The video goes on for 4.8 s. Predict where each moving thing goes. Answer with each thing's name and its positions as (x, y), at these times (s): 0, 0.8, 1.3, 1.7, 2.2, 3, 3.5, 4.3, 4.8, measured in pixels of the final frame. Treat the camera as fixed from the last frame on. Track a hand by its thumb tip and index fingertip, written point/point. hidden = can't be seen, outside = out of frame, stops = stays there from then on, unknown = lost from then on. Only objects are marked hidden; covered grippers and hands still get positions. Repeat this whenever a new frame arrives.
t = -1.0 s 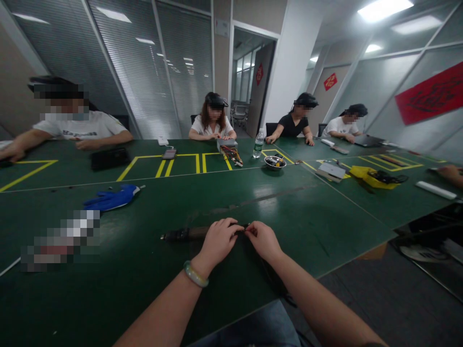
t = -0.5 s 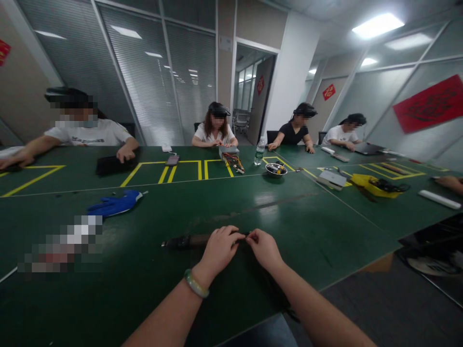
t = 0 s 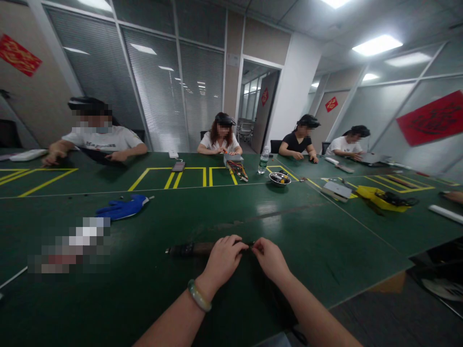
black corded electric screwdriver: (208, 249) (207, 248) (208, 248) (207, 248) (211, 246) (330, 231) (327, 230) (323, 230) (280, 229)
left hand: (239, 254)/(247, 248) (239, 254)/(247, 248) (239, 254)/(248, 247) (240, 253)/(247, 249) (250, 272)/(258, 273) (250, 278)/(255, 281) (251, 279)/(256, 281) (250, 279)/(255, 281) (251, 292)/(260, 294)
right hand: (255, 249)/(254, 250) (252, 248)/(252, 249) (252, 247)/(252, 248) (253, 246)/(251, 246) (250, 239)/(247, 237) (359, 259)/(361, 263) (357, 269)/(362, 265) (330, 240)/(343, 238) (291, 247)/(297, 233)

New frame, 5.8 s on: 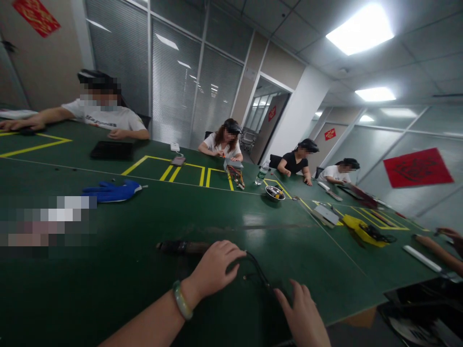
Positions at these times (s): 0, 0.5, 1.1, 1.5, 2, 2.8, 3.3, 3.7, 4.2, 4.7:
left hand: (238, 267)/(245, 255) (230, 260)/(234, 242) (228, 259)/(238, 247) (230, 256)/(238, 246) (231, 254)/(237, 245) (233, 252)/(236, 249) stops
right hand: (280, 293)/(284, 282) (254, 313)/(260, 332) (245, 278)/(244, 277) (242, 265)/(241, 262) (247, 251)/(247, 253) (242, 255)/(240, 256) (241, 254)/(238, 255) (242, 254)/(241, 256) (241, 253)/(238, 253) (240, 251)/(237, 253)

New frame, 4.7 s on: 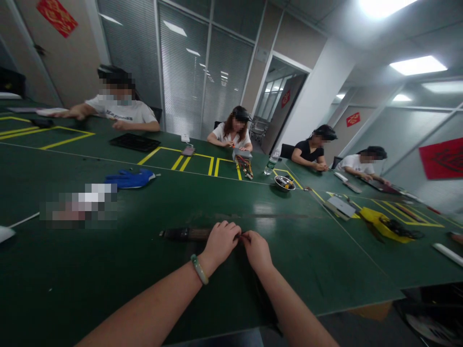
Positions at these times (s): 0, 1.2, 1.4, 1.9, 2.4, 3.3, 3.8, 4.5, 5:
black corded electric screwdriver: (201, 234) (315, 245) (323, 249) (320, 251) (320, 247) (327, 248) (326, 247) (306, 240) (203, 228)
left hand: (237, 239)/(239, 237) (240, 260)/(245, 258) (241, 259)/(245, 257) (241, 259)/(245, 257) (241, 259)/(245, 257) (241, 254)/(244, 255) (241, 253)/(244, 254) (241, 263)/(246, 264) (242, 295)/(249, 296)
right hand: (245, 237)/(242, 239) (348, 272)/(350, 280) (356, 282)/(360, 291) (341, 278)/(346, 285) (338, 261)/(342, 263) (337, 260)/(348, 268) (335, 261)/(345, 266) (314, 257)/(324, 257) (221, 238)/(226, 223)

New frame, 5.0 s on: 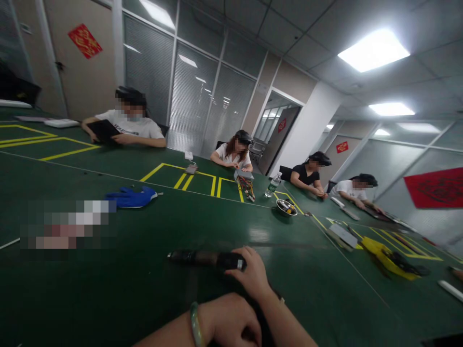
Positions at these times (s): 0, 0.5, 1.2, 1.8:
black corded electric screwdriver: (208, 259) (201, 254) (201, 254) (203, 257)
left hand: outside (250, 311)/(257, 313) (237, 266)/(243, 258) (237, 266)/(241, 262)
right hand: (228, 273)/(234, 255) (228, 266)/(230, 242) (276, 339)/(279, 346) (244, 282)/(246, 282)

